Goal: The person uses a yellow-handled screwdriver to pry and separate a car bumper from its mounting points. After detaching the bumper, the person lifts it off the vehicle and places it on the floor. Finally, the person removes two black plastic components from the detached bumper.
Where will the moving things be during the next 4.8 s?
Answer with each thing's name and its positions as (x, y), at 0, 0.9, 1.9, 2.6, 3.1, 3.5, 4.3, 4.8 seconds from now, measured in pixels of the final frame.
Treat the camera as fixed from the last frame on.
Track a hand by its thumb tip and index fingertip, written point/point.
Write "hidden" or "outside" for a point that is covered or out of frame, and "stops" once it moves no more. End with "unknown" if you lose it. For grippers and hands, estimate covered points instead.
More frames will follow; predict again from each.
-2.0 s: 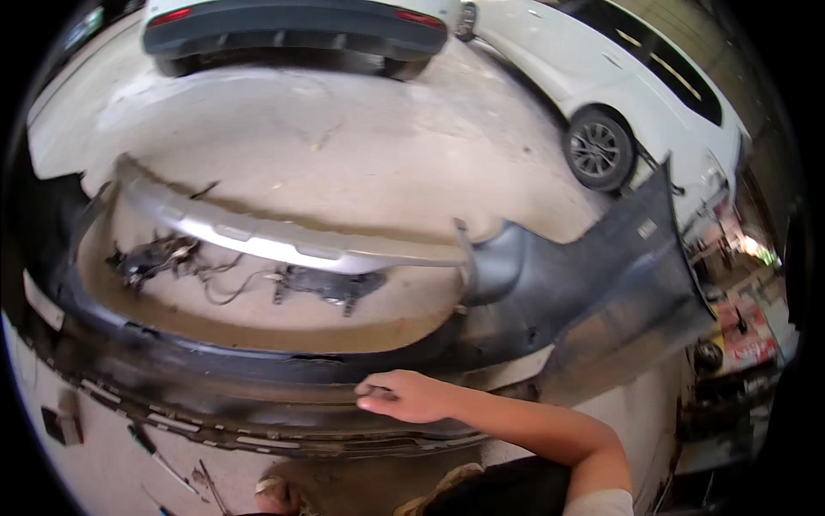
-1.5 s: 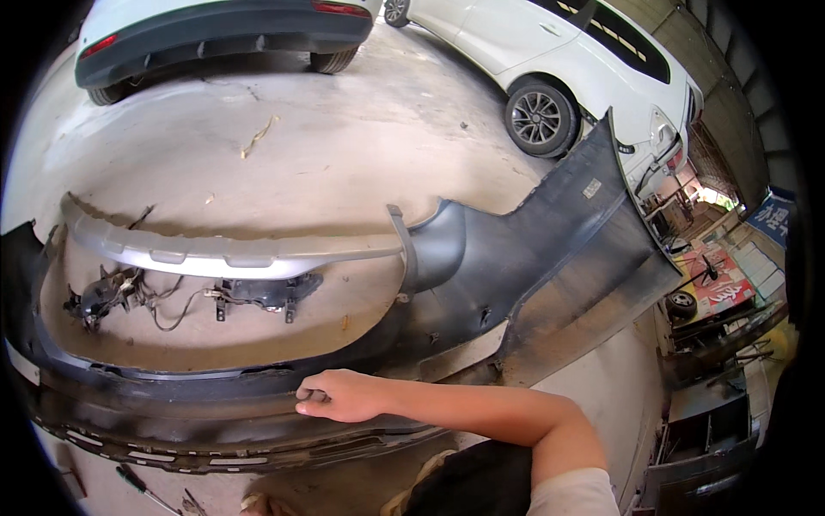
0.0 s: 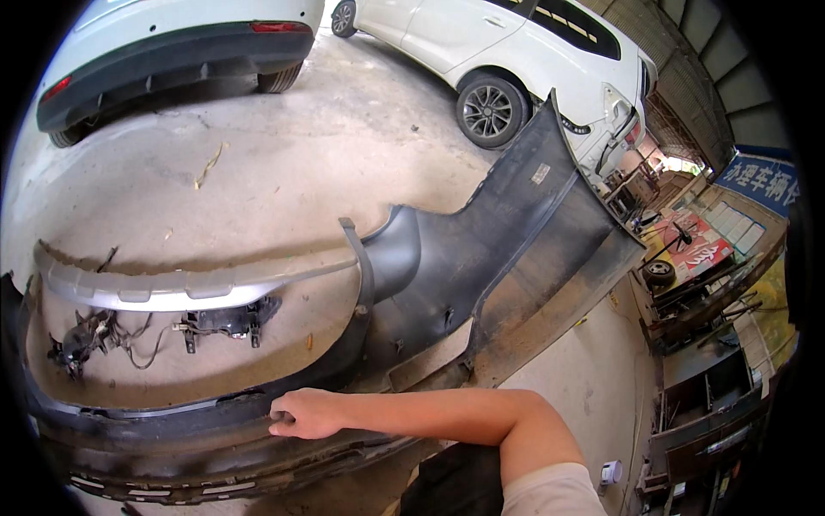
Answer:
black and white car bumper: (232, 436) (233, 442) (217, 441) (194, 454) (177, 454) (169, 451) (161, 452) (152, 445)
left hand: (266, 511)/(257, 504) outside outside outside outside outside (150, 485)/(144, 480) (163, 492)/(160, 483)
right hand: (273, 432)/(282, 420) (284, 436)/(290, 421) (293, 424)/(298, 409) (304, 426)/(304, 408) (304, 425)/(303, 407) (306, 420)/(305, 403) (267, 399)/(254, 367) (251, 409)/(258, 392)

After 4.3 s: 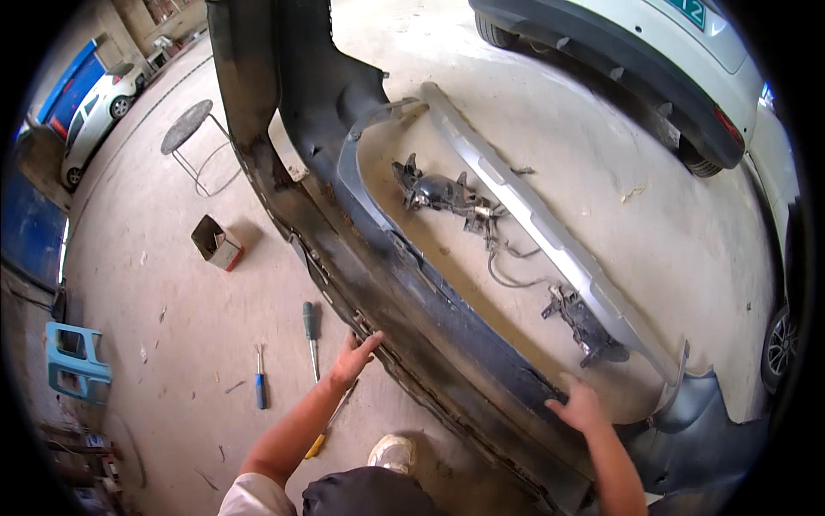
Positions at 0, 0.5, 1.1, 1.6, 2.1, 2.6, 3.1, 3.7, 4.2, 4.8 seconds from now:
black and white car bumper: (425, 335) (417, 319) (479, 364) (464, 273) (235, 237) (149, 223) (85, 175) (67, 177) (49, 189) (44, 206)
left hand: (377, 336)/(366, 322) (374, 348)/(378, 340) (383, 381)/(372, 327) (502, 376)/(468, 325) outside/(249, 487) (93, 271)/(117, 265) (64, 181)/(76, 196) (49, 177)/(53, 192) (32, 202)/(34, 218) (30, 226)/(32, 233)
right hand: (549, 405)/(565, 376) (519, 391)/(534, 386) (614, 410)/(632, 406) (708, 389)/(710, 376) (733, 442)/(731, 409) (522, 291)/(556, 242) (185, 82)/(203, 72) (129, 98)/(139, 92) (80, 139)/(85, 137) (56, 184)/(59, 184)

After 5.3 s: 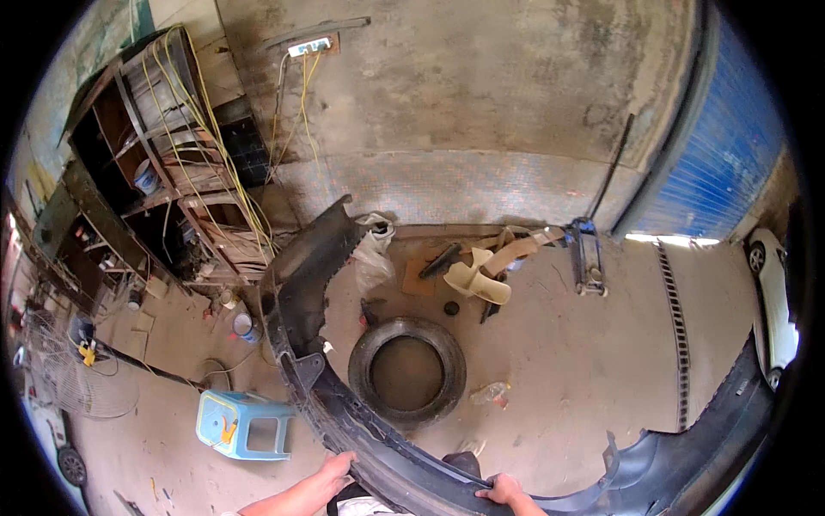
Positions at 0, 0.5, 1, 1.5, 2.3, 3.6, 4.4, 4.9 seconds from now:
black and white car bumper: (419, 480) (476, 396) (460, 393) (466, 378) (478, 363) (485, 324) (434, 350) (358, 348)
left hand: (356, 458)/(355, 452) (418, 379)/(416, 379) (406, 406)/(398, 410) (437, 366)/(425, 383) (438, 360)/(425, 345) (443, 343)/(426, 332) (459, 463)/(458, 464) outside
right hand: (475, 495)/(485, 489) (531, 368)/(527, 373) (484, 378)/(488, 375) (489, 381)/(497, 378) (513, 367)/(521, 364) (527, 325)/(537, 317) (524, 344)/(524, 334) (491, 361)/(487, 344)

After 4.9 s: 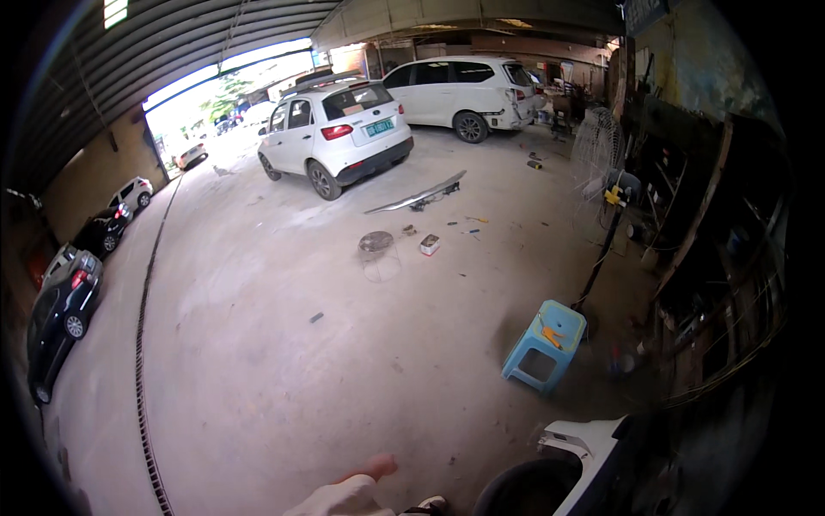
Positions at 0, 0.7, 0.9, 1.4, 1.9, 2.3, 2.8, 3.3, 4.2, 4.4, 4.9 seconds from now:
black and white car bumper: (606, 480) (614, 480) (613, 484) outside outside outside outside outside outside outside outside
left hand: (398, 467)/(392, 467) outside outside outside (434, 511)/(429, 509) (455, 510)/(454, 509) outside outside outside outside outside

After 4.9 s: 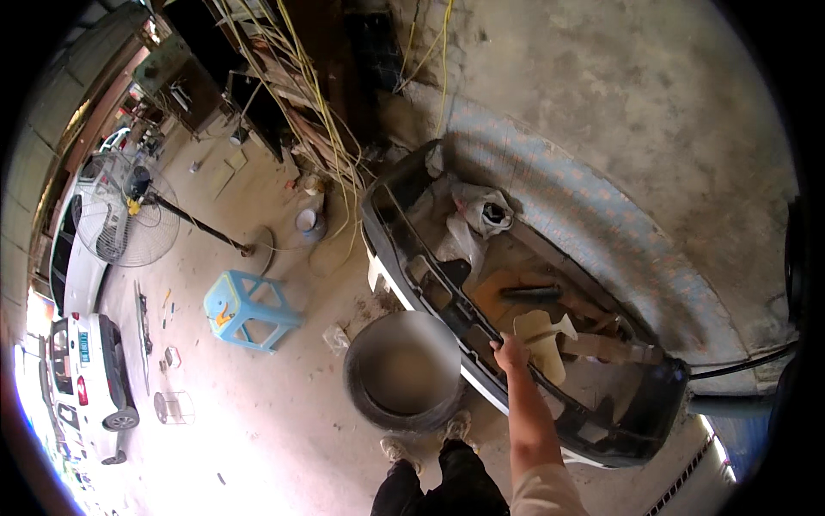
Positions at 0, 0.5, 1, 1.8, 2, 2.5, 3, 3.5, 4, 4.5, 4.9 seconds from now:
black and white car bumper: (483, 355) (491, 358) (490, 350) (487, 300) stops
left hand: outside outside outside/(358, 514) outside outside (210, 483)/(214, 484) (157, 426)/(160, 428) (173, 440)/(177, 441) (159, 410)/(164, 412) (135, 383)/(139, 386) (122, 355)/(125, 358)
right hand: (489, 341)/(500, 333) (497, 352)/(511, 337) (507, 434)/(523, 414) (291, 473)/(312, 466) (294, 452)/(314, 458) (264, 441)/(275, 446) (217, 442)/(227, 447) (200, 384)/(207, 388) (143, 301)/(146, 301) (152, 308)/(156, 311) (150, 295)/(154, 296)

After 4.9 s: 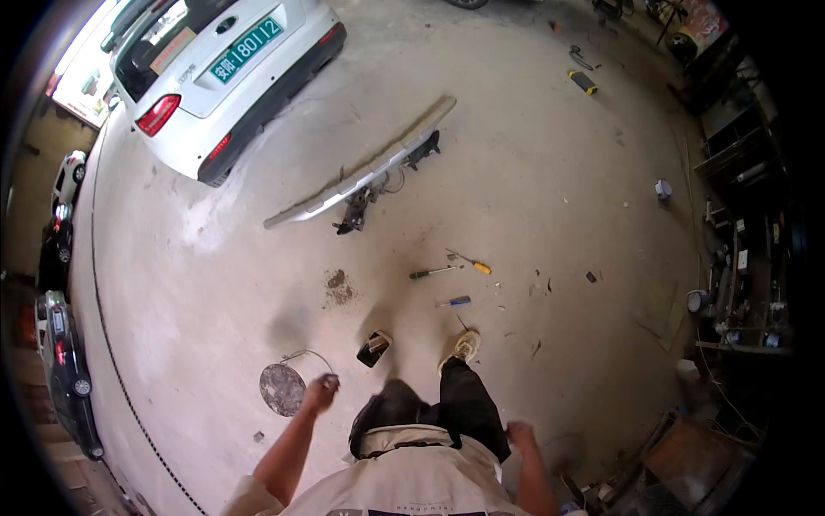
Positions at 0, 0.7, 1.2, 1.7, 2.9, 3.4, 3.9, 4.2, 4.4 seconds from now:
left hand: (335, 381)/(334, 380) (344, 329)/(345, 332) (350, 307)/(348, 311) (374, 278)/(370, 267) (362, 170)/(362, 178) (419, 188)/(420, 197) (443, 196)/(446, 203) (443, 205)/(442, 217) (427, 194)/(427, 206)
right hand: (508, 421)/(507, 426) (519, 300)/(520, 300) (519, 275)/(523, 277) (500, 127)/(504, 134) (471, 124)/(476, 132) (485, 133)/(489, 138) (480, 150)/(479, 157) (466, 150)/(469, 155) (444, 162)/(448, 164)

